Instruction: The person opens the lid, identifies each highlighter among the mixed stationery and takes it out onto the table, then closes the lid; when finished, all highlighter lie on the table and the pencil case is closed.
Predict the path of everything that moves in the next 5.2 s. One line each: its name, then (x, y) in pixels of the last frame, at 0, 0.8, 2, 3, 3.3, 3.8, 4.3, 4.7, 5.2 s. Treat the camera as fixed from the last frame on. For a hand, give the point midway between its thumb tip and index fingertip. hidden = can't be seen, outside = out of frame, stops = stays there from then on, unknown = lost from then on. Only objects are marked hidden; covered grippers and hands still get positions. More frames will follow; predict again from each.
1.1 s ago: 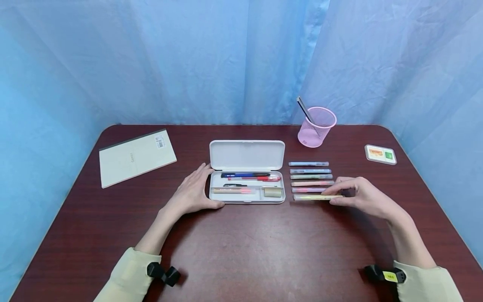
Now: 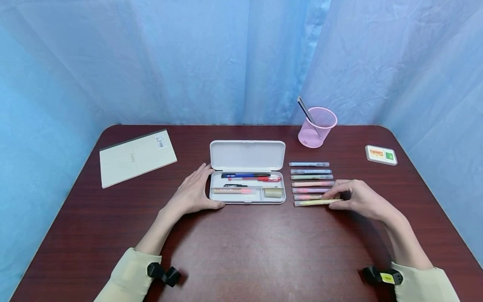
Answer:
right hand: (327, 202) (328, 203) (328, 203) (275, 190) (254, 191) (245, 196) (245, 199) stops

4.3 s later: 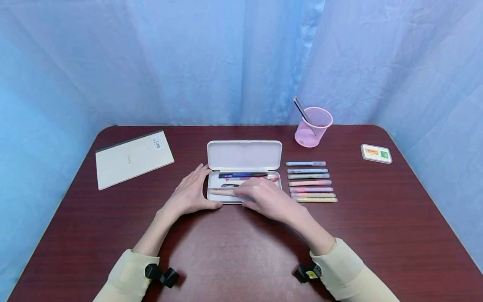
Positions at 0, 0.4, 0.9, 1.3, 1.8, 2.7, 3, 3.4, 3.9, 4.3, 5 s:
peach-orange highlighter: (230, 193) (231, 198) (231, 199) (231, 200) (233, 199) (255, 193) (278, 192) (301, 194) (313, 202) (314, 205) (315, 205)
right hand: (243, 199) (243, 200) (244, 200) (244, 199) (242, 198) (264, 192) (285, 193) (306, 195) (322, 202) (325, 204) (324, 206)

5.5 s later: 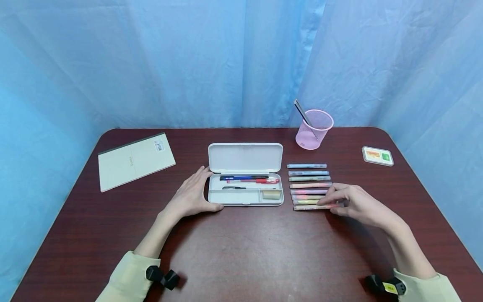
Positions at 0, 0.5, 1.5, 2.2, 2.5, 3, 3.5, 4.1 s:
right hand: (326, 207) (326, 207) (329, 209) (329, 208) (329, 208) (324, 202) (304, 165) (284, 138)

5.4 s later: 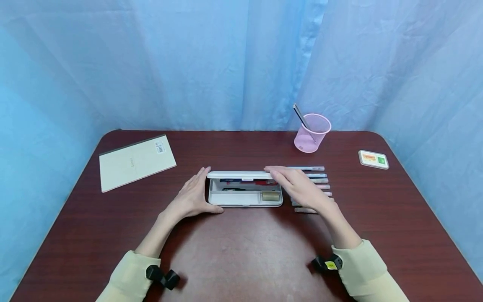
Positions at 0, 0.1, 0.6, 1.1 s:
left hand: (221, 186) (221, 182) (239, 174) (246, 185)
right hand: (271, 171) (270, 173) (267, 179) (260, 185)

